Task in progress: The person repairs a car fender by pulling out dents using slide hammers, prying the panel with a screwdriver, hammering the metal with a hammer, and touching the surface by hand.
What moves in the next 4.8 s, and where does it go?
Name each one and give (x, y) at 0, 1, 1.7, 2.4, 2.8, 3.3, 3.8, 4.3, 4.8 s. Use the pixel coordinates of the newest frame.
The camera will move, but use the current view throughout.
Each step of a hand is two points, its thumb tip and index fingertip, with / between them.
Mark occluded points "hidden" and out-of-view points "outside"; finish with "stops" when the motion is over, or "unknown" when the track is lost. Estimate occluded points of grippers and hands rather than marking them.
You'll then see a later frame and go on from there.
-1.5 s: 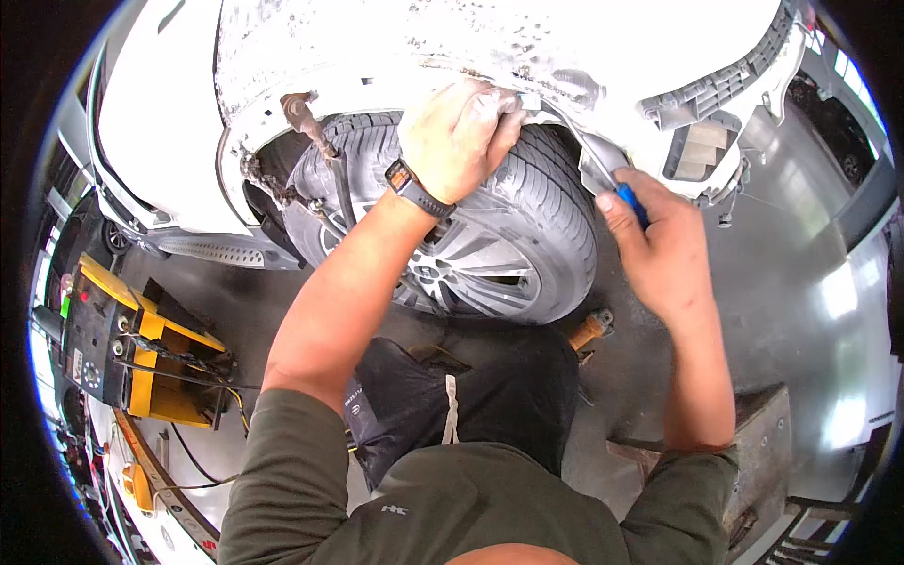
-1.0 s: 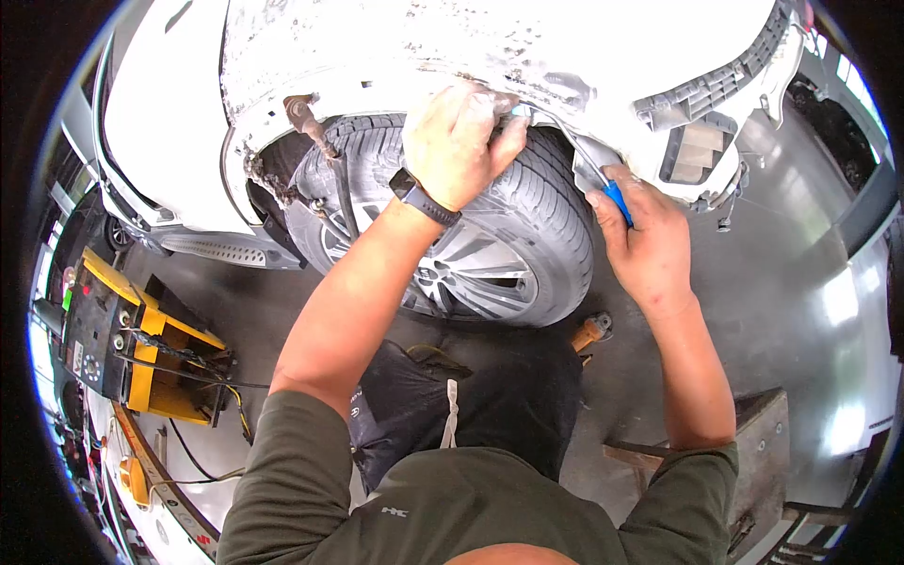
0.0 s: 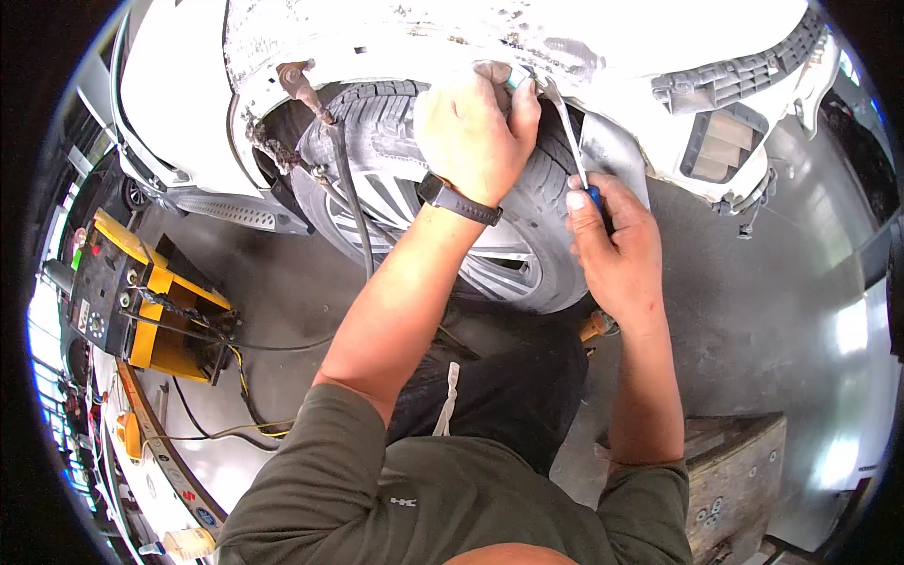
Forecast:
blue-handled bent screwdriver: (588, 186) (611, 180) (589, 187) (569, 196) (571, 203) (593, 217) (616, 326) (734, 512) (718, 529)
small teal plastic clip: (517, 76) (513, 69) (512, 72) (520, 70) (537, 82) (527, 179) (587, 315) hidden hidden
left hand: (525, 85)/(497, 76) (524, 82)/(492, 73) (518, 90)/(497, 78) (516, 84)/(497, 80) (530, 89)/(515, 83) (515, 179)/(520, 194) (503, 173)/(514, 163) (499, 121)/(506, 96) (498, 115)/(508, 102)
right hand: (573, 198)/(579, 191) (596, 189)/(607, 196) (582, 208)/(600, 202) (555, 218)/(554, 209) (552, 223)/(551, 213) (547, 215)/(549, 186) (587, 325)/(598, 317) (719, 507)/(730, 509) (724, 512)/(721, 520)

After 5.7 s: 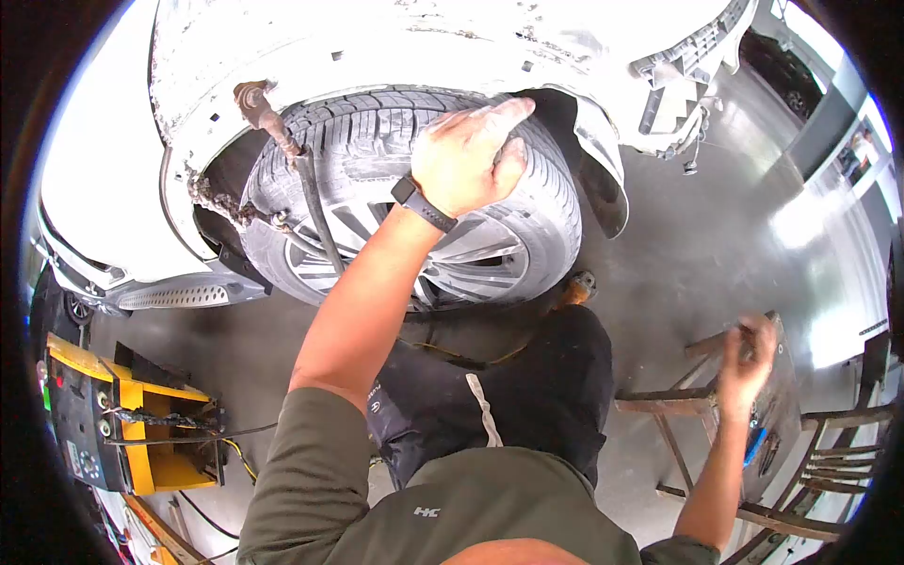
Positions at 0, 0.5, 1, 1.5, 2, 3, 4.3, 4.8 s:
left hand: (516, 136)/(529, 107) (515, 137)/(543, 79) (510, 135)/(536, 87) (500, 148)/(501, 127) (329, 439)/(319, 423) outside (504, 528)/(508, 531) outside
right hand: (739, 333)/(745, 323) (627, 333)/(628, 321) (590, 254)/(590, 243) (508, 206)/(503, 196) (478, 190)/(479, 178) (494, 237)/(499, 208) (490, 192)/(485, 183) (504, 187)/(499, 175)

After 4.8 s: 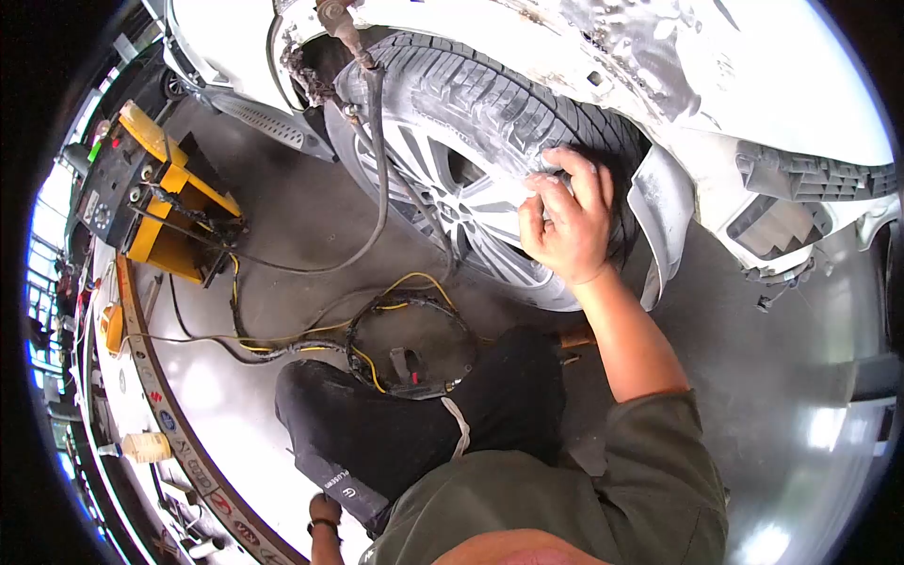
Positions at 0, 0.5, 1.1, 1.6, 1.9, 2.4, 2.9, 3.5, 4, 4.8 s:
long hooked slide hammer: hidden (259, 375) (462, 327) (461, 299) (463, 303) (469, 298) (457, 313) (426, 332) (405, 330) (374, 300)
left hand: (334, 493)/(334, 500) (247, 373)/(242, 374) (438, 370)/(475, 377) (390, 431)/(406, 439) (362, 434)/(395, 437) (368, 427)/(408, 441) (350, 457)/(386, 465) (367, 529)/(362, 504) (335, 551)/(318, 520) (284, 527)/(269, 489)
right hand: (537, 195)/(537, 181) (543, 203)/(543, 193) (392, 380)/(390, 379) (414, 361)/(415, 380) (404, 359)/(413, 380) (438, 350)/(424, 354) (405, 438)/(402, 430) (372, 538)/(368, 523) (344, 538)/(314, 510) (296, 462)/(251, 381)

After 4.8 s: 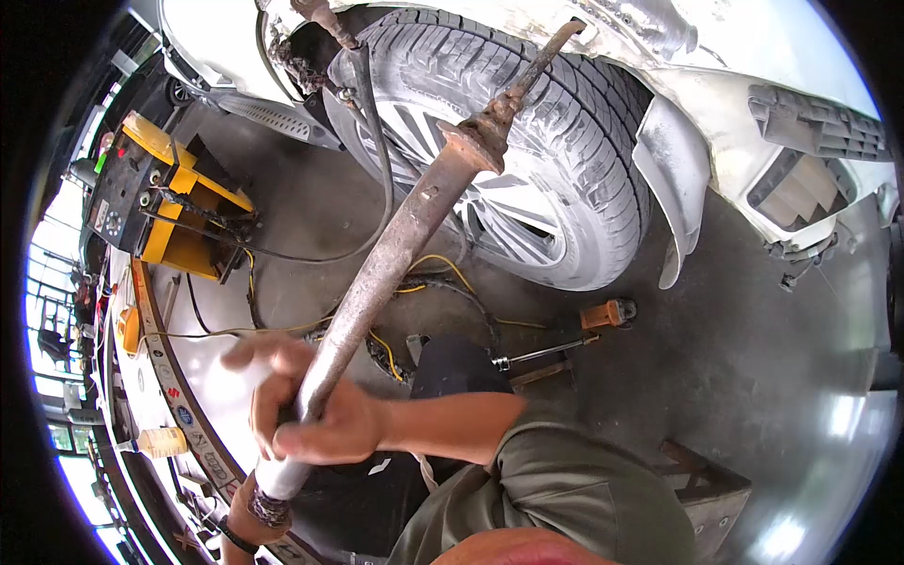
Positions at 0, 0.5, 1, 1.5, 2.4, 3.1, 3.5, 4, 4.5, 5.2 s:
long hooked slide hammer: (374, 282) (365, 268) (326, 244) (310, 238) (356, 240) (443, 299) (443, 304) (459, 286) (427, 314) (460, 312)
left hand: (291, 517)/(277, 479) (269, 490)/(256, 457) (224, 472)/(213, 434) (203, 453)/(191, 414) (237, 444)/(227, 409) (325, 542)/(329, 509) (345, 554)/(330, 513) (348, 493)/(325, 475) (403, 447)/(393, 424) (364, 410)/(359, 393)
right hand: (278, 449)/(236, 367) (253, 417)/(225, 334) (202, 385)/(191, 321) (174, 378)/(181, 351) (212, 347)/(214, 363) (301, 500)/(280, 494) (330, 522)/(341, 542) (312, 445)/(297, 435) (346, 421)/(361, 427) (380, 339)/(381, 344)

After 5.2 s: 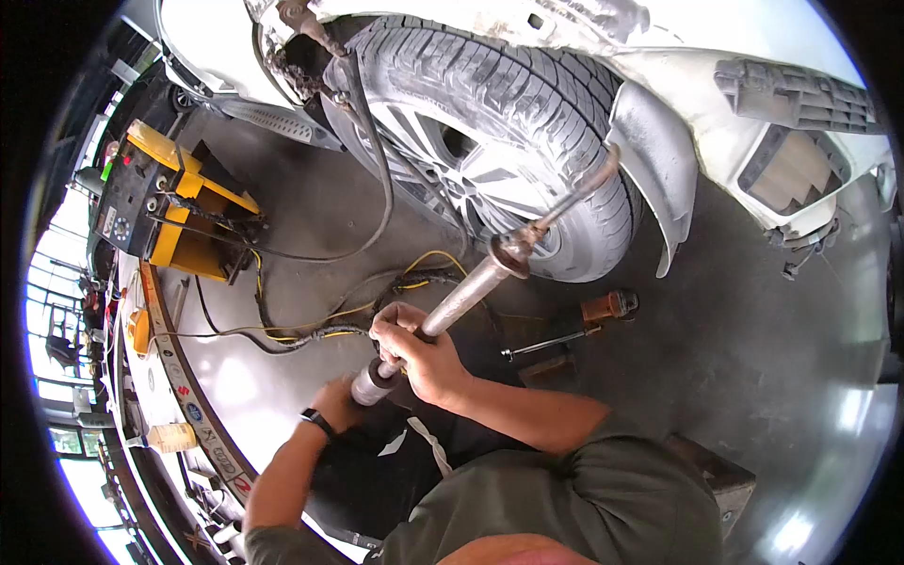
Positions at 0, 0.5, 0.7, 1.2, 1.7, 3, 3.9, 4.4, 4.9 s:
long hooked slide hammer: (456, 304) (405, 303) (408, 329) (432, 323) (455, 311) stops
wooden-handled body hammer: (545, 366) (545, 366) (545, 366) (545, 366) (545, 366) (545, 366) (605, 324) (491, 281) (514, 224)
left hand: (366, 401)/(362, 385) (336, 377)/(334, 370) (340, 372)/(339, 368) (342, 339)/(342, 335) (360, 239)/(370, 224) unknown
right hand: (375, 328)/(376, 333) (376, 305)/(383, 304) (401, 311)/(401, 317) (427, 321)/(433, 319) (512, 317)/(520, 318) unknown

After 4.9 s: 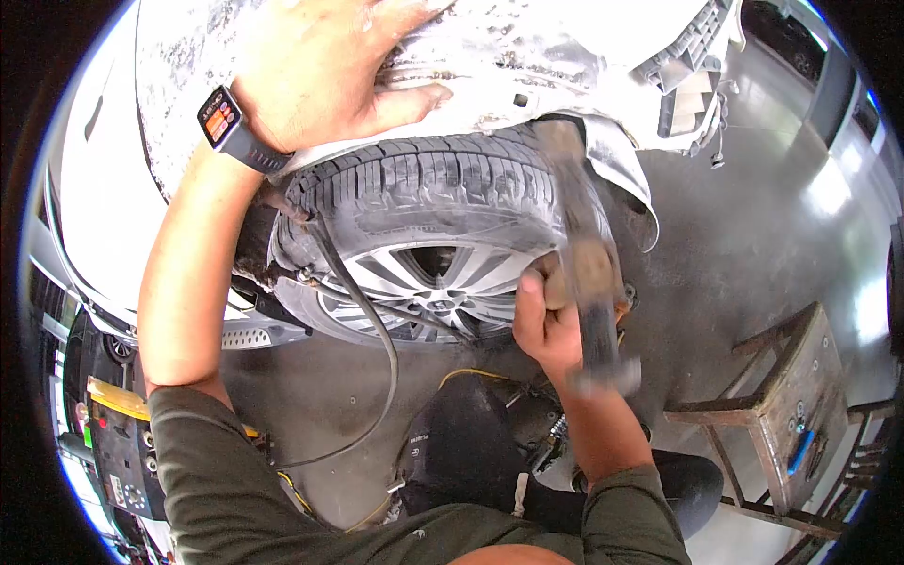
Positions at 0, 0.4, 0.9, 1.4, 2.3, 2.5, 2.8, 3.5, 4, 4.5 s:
wooden-handled body hammer: (572, 278) (555, 254) (570, 279) (563, 298) (540, 272) (550, 254) (570, 286) (547, 220) (561, 257) (568, 246)
left hand: (424, 77)/outside (427, 83)/outside (430, 83)/outside (434, 87)/outside (454, 88)/outside (438, 86)/outside (439, 86)/outside (419, 84)/outside (429, 78)/outside (435, 83)/outside
right hand: (499, 283)/(530, 249) (494, 290)/(534, 256) (509, 278)/(540, 253) (505, 289)/(531, 266) (494, 286)/(515, 257) (491, 274)/(519, 251) (520, 267)/(543, 246) (532, 255)/(554, 244) stops

